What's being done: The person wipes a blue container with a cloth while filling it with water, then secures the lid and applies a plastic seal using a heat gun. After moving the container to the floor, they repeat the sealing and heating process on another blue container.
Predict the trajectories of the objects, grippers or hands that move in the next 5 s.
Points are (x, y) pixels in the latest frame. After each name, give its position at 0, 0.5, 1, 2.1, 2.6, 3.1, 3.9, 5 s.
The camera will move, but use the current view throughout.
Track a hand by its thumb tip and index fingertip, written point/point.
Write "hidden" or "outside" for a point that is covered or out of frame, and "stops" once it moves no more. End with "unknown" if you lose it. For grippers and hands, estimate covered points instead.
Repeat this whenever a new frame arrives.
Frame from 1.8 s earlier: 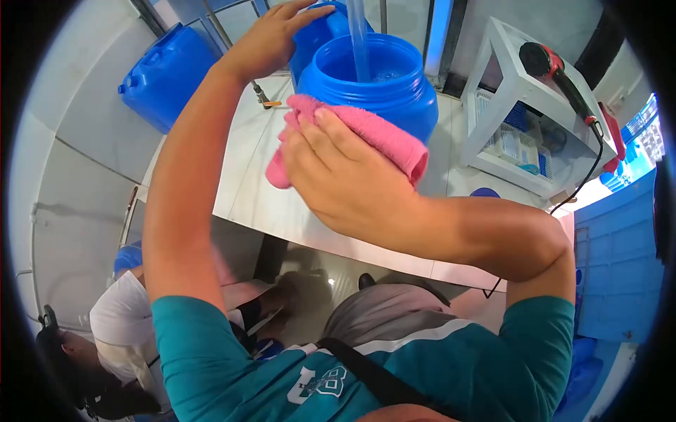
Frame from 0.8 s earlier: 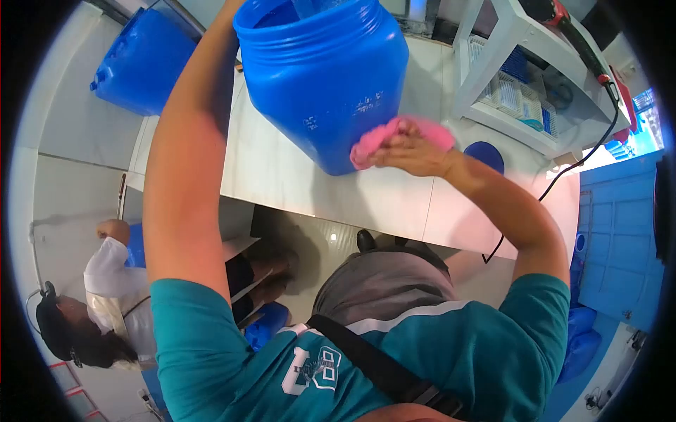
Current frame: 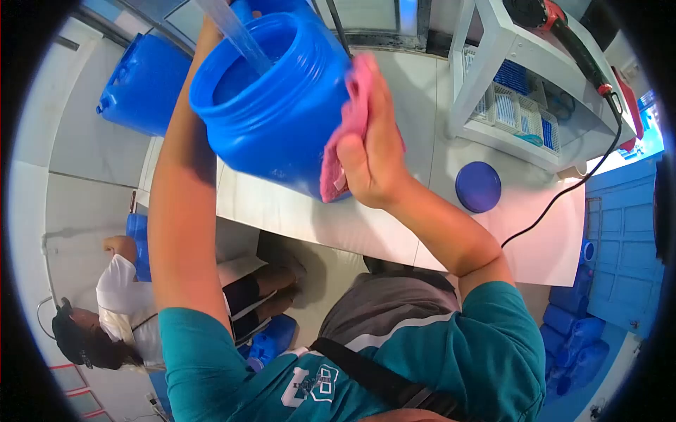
pink cloth: (349, 127) (371, 108) (285, 12) (351, 52) (325, 145) (243, 178) (288, 196) (262, 178)
orange valve lever: hidden hidden hidden hidden (383, 51) (353, 57) (383, 73) (390, 82)
left hand: (261, 17)/outside (262, 16)/outside (235, 9)/outside (214, 15)/(201, 0) (364, 295)/(296, 248) (211, 121)/(236, 99) (251, 150)/(279, 146) (222, 160)/(245, 129)
right hand: (342, 133)/(356, 72) (360, 59)/(343, 58) outside (357, 46)/(341, 39) (290, 216)/(250, 201) (354, 58)/(348, 51) (380, 64)/(374, 64) (392, 90)/(384, 81)

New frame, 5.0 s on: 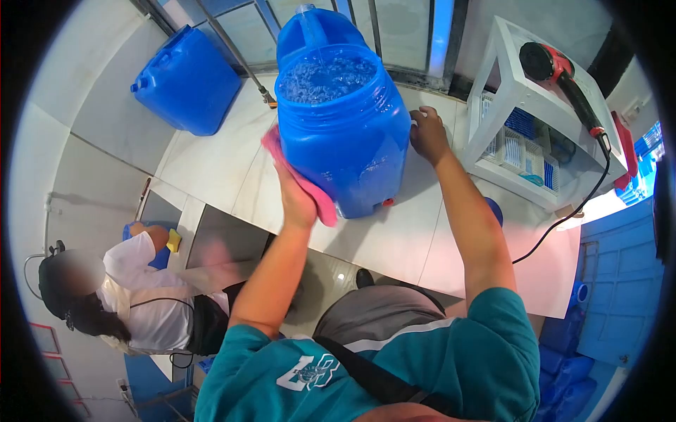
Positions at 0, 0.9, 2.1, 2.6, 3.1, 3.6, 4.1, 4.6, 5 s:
pink cloth: (304, 181) (364, 111) (276, 119) (391, 204) (380, 171) (410, 135) (337, 28) (348, 22) (332, 13)
left hand: (274, 158)/(294, 136) (237, 126)/(256, 96) (196, 141)/(249, 92) (225, 91)/(275, 64) (229, 98)/(281, 77) (224, 102)/(274, 68) (226, 100)/(275, 68) (229, 102)/(275, 68) (232, 103)/(278, 71)
right hand: (418, 126)/(412, 116) (364, 80)/(366, 52) (262, 153)/(247, 127) (355, 195)/(343, 184) (354, 189)/(342, 169) (389, 71)/(364, 78) outside (350, 28)/(334, 28) outside/(309, 9)

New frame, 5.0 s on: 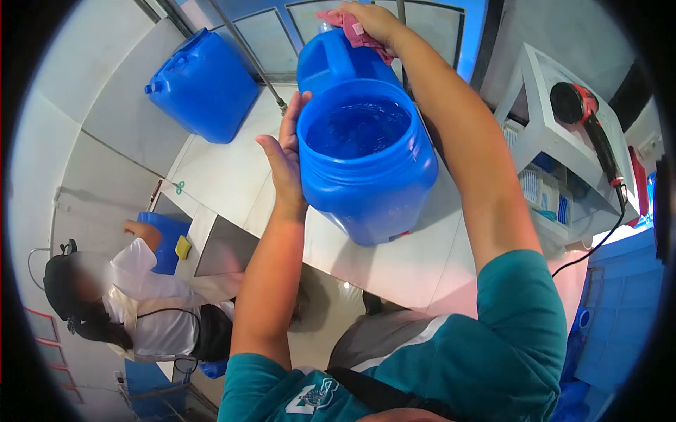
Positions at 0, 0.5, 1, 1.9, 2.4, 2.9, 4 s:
pink cloth: (359, 32) (429, 198) (326, 180) (318, 93) (299, 123) (362, 41) (268, 166)
left hand: (250, 136)/(300, 97) (256, 140)/(291, 100) (291, 231)/(284, 153) (331, 99)/(351, 77) (314, 92)/(327, 88) (383, 32)/(373, 40) (280, 118)/(305, 108)
right hand: (343, 16)/(335, 25) (428, 209)/(422, 178) (375, 254)/(362, 235) (434, 186)/(441, 135) (432, 190)/(441, 134) (427, 189)/(439, 138) (430, 192)/(435, 143)

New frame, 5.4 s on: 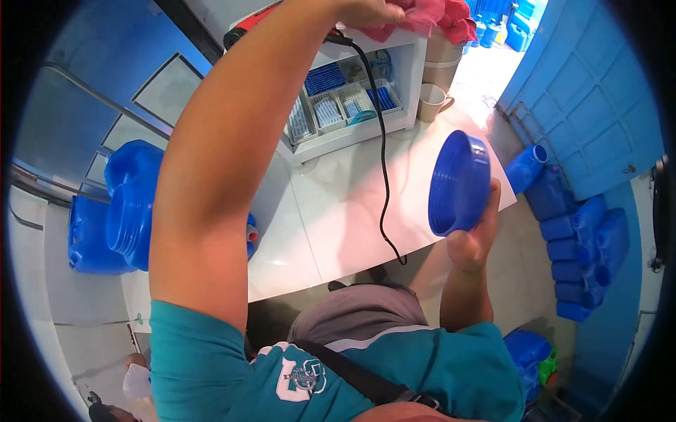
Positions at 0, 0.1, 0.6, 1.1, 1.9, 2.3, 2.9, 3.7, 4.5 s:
pink cloth: (414, 16) (421, 15) (280, 39) stops
round dark blue lid: (458, 184) (449, 190) (110, 200) (124, 204) (118, 206) (115, 215) stops
printed plastic seal band: hidden hidden hidden hidden (289, 98) (188, 224) (106, 193) (108, 236) (112, 226)
left hand: outside (428, 33)/outside (93, 203)/(83, 170) (126, 232)/(116, 178) (126, 223)/(101, 174) (196, 248)/(171, 183) (92, 214)/(94, 210) (102, 260)/(103, 249) (95, 246)/(100, 244)
right hand: (453, 231)/(473, 179) (431, 236)/(467, 182) (296, 140)/(297, 126) (299, 119)/(304, 110) (290, 87)/(296, 73) (202, 209)/(181, 192) (108, 177)/(112, 167) (106, 227)/(114, 209) (113, 212)/(121, 197)

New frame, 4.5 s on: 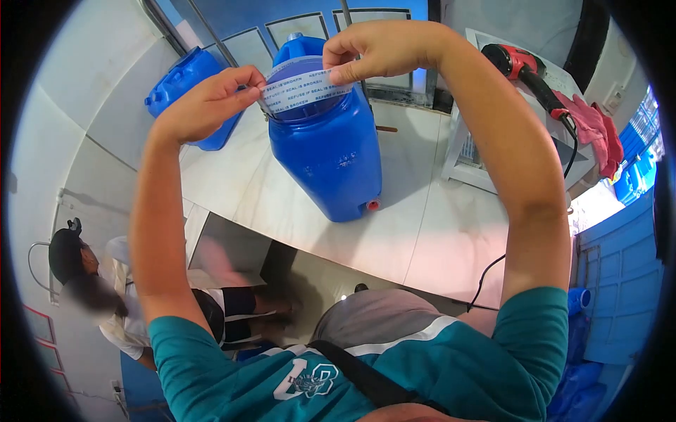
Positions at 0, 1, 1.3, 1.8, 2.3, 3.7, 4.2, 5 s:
printed plastic seal band: (303, 90) (326, 100) (329, 101) (324, 100) (324, 101) (322, 100) (322, 100) (302, 110)
red and black heat gun: (515, 63) (512, 63) (510, 63) (560, 87) (522, 166) (462, 187) (475, 161) (456, 190)
left hand: (259, 89)/(261, 94) (316, 116)/(334, 48) (321, 117)/(345, 55) (313, 111)/(338, 47) (306, 112)/(341, 59) (305, 115)/(341, 53) (310, 110)/(338, 54) (323, 95)/(325, 46)
right hand: (329, 79)/(335, 76) (519, 76)/(527, 66) (523, 87)/(528, 77) (551, 114)/(541, 106) (519, 216)/(513, 185) (464, 241)/(469, 198) (467, 212)/(468, 189) (474, 222)/(472, 202)

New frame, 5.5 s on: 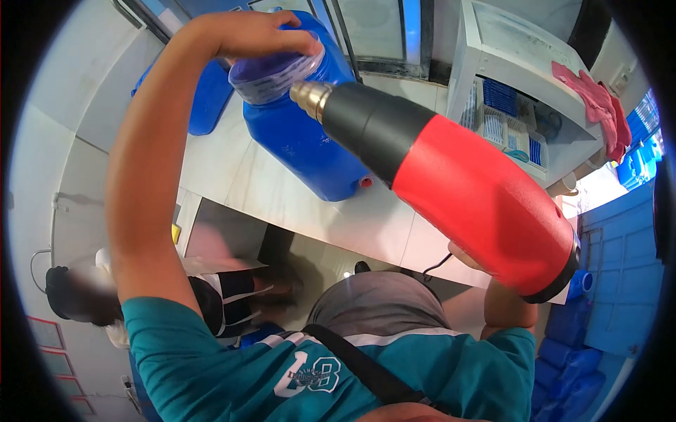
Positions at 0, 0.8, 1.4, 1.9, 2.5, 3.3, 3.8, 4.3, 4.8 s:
red and black heat gun: (449, 174) (453, 179) (489, 192) (437, 224) (430, 217) (448, 212) (452, 180) (593, 111) (537, 24)
left hand: (307, 57)/(300, 24) (310, 38)/(292, 26) (292, 19)/(279, 14) (307, 47)/(324, 34) (294, 38)/(295, 30) (297, 29)/(285, 32) (304, 38)/(303, 25) outside (257, 92)/(250, 14)
right hand: (479, 209)/(473, 184) (471, 220)/(468, 194) (488, 218)/(486, 192) (459, 242)/(460, 215) (459, 253)/(461, 226) (459, 259)/(464, 232) (457, 241)/(459, 213) (595, 160)/(570, 121) (536, 48)/(547, 39)

